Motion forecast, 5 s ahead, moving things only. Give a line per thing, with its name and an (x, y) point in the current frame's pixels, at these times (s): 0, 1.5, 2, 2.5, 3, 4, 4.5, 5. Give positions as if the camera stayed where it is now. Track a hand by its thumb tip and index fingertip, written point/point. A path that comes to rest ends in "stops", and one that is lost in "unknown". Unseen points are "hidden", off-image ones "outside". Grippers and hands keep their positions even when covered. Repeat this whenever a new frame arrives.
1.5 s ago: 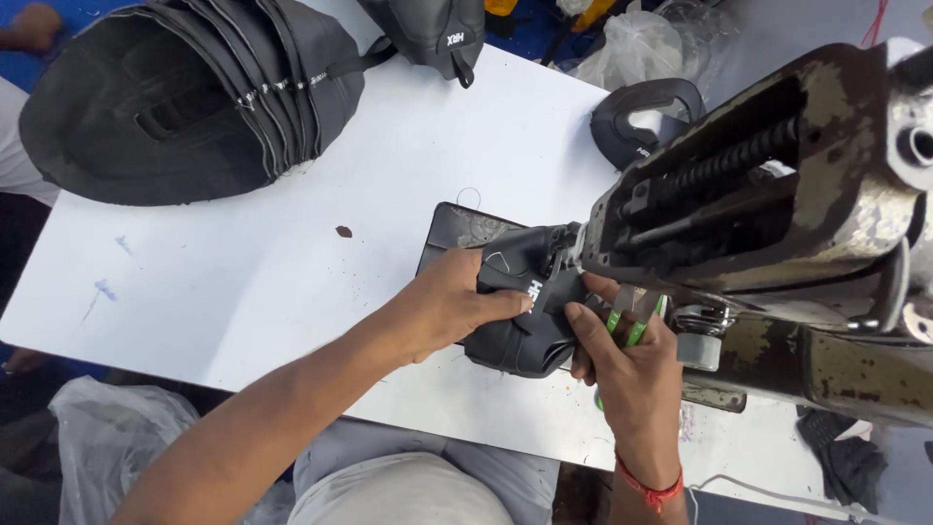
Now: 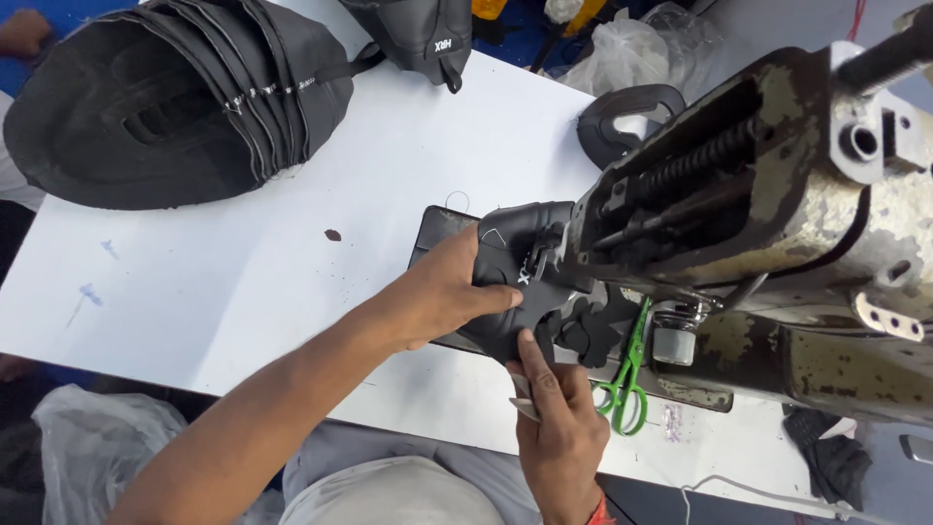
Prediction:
black shoe upper: (518, 284) (517, 244) (511, 252) (491, 289) (500, 300) (524, 277) (520, 254) (531, 227)
green-handled thread snips: (525, 407) (565, 344) (564, 345) hidden hidden hidden hidden (650, 363)
left hand: (516, 301)/(524, 244) (528, 264)/(518, 207) (503, 219)/(484, 251) (514, 358)/(503, 371) (501, 295)/(500, 229) (526, 274)/(539, 209) (549, 240)/(570, 225) (581, 196)/(590, 182)
right hand: (517, 379)/(524, 335) (546, 323)/(553, 282) (549, 327)/(558, 283) (556, 338)/(543, 300) (567, 331)/(550, 298) (586, 296)/(577, 272) (585, 315)/(578, 284) (628, 347)/(634, 343)

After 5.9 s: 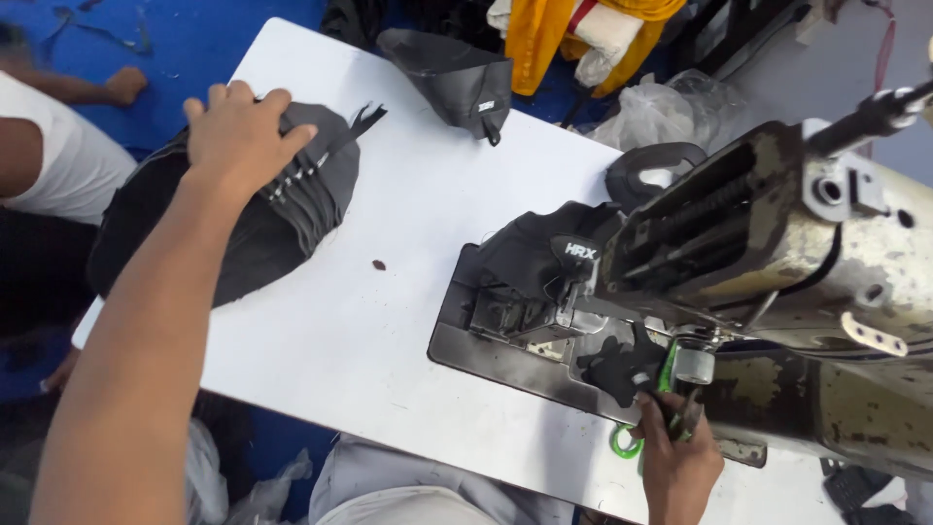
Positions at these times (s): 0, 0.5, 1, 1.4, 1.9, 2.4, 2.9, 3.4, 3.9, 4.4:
black shoe upper: (182, 245) (198, 255) (186, 373) (439, 341) (536, 465) (597, 447) (600, 457) (593, 454) (579, 455) (571, 450)
black HRX logo patch: (644, 388) (600, 416) (597, 438) (614, 447) (622, 497) (696, 466) (602, 481) (594, 475) (581, 456) (573, 448)
green-handled thread snips: (682, 417) (653, 441) (650, 455) (659, 476) (680, 483) (769, 523) (664, 520) (651, 513) (673, 454) (666, 447)
left hand: (311, 130)/(287, 98) (176, 282)/(93, 254) (130, 339)/(109, 318) (473, 448)/(461, 400) (488, 486)/(509, 458) (585, 461)/(570, 425) (597, 454)/(582, 446) (602, 454)/(576, 435) (582, 435)/(558, 423) (575, 428)/(552, 416)
right hand: (649, 400)/(658, 395) (614, 427)/(619, 423) (613, 440)/(609, 431) (625, 461)/(624, 448) (646, 494)/(640, 490) (698, 484)/(702, 484) (615, 485)/(633, 477) (606, 478)/(623, 469) (600, 460)/(620, 404) (591, 451)/(623, 413)

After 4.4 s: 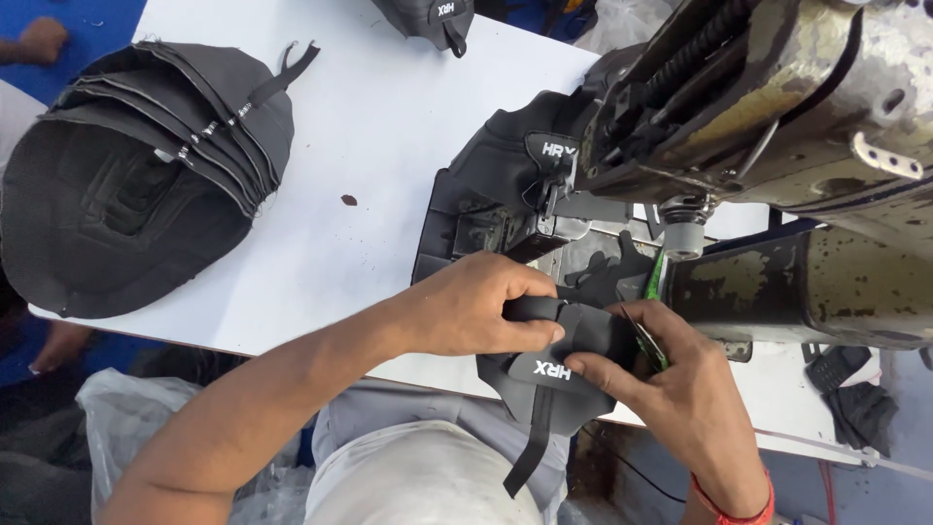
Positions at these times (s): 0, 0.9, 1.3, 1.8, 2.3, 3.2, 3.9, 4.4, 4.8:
black shoe upper: (510, 157) (510, 157) (510, 157) (510, 157) (510, 157) (510, 157) (510, 157) (510, 157) (527, 67)
black shoe upper: (554, 365) (545, 357) (535, 326) (534, 274) (542, 269) (528, 248) (540, 254) (533, 240) (524, 210)
black HRX logo patch: (554, 360) (547, 363) (532, 312) (532, 247) (534, 241) (534, 216) (531, 199) (541, 183) (534, 173)
green-handled thread snips: (647, 344) (636, 349) (622, 297) (625, 229) hidden hidden (607, 248) (615, 236) hidden
left hand: (553, 340)/(529, 332) (546, 341)/(516, 341) (532, 285)/(515, 294) (529, 228)/(523, 239) (520, 234)/(531, 228) (494, 160)/(487, 136) (532, 211)/(532, 160) (542, 209)/(542, 173) (535, 210)/(508, 165)
right hand: (572, 361)/(603, 320) (568, 374)/(617, 327) (557, 323)/(606, 275) (560, 260)/(584, 210) (564, 258)/(587, 223) (606, 245)/(565, 224) (578, 232)/(601, 233) (592, 224)/(602, 216) (587, 183)/(587, 164)

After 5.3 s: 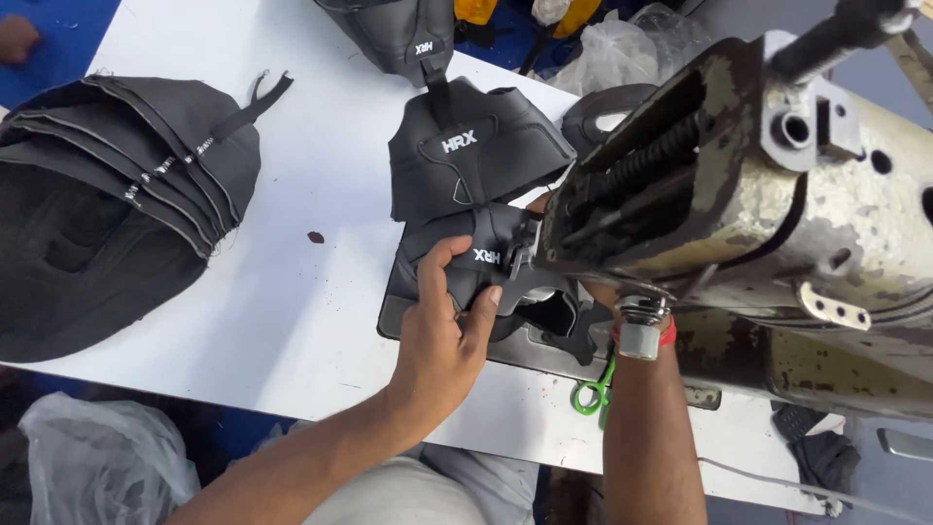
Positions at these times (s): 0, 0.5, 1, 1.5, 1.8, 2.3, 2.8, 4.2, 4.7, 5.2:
black shoe upper: (469, 149) (465, 138) (428, 190) (416, 211) (407, 155) (407, 168) (343, 5) hidden hidden hidden
black shoe upper: (488, 274) (471, 303) (471, 303) (471, 303) (471, 303) (471, 303) (471, 303) (485, 321) stops
black HRX logo patch: (488, 251) (470, 272) (470, 272) (470, 272) (470, 272) (470, 272) (470, 272) (495, 290) (494, 293) (490, 298)
green-handled thread snips: hidden hidden hidden (562, 391) (482, 291) (447, 268) (533, 368) (570, 325) (573, 324) (603, 344)
left hand: (493, 294)/(460, 241) (465, 259)/(452, 270) (403, 267)/(372, 255) (406, 275)/(385, 244) (365, 236)/(352, 211) (353, 262)/(358, 235) (318, 146)/(276, 35) (486, 307)/(469, 286) stops
right hand: (558, 257)/(562, 236) (580, 261)/(587, 236) (649, 330)/(626, 318) (541, 394)/(574, 366) (449, 283)/(489, 281) (426, 264)/(465, 267) (482, 348)/(516, 324) (531, 314)/(547, 328) (533, 313)/(551, 319) (588, 314)/(571, 306)

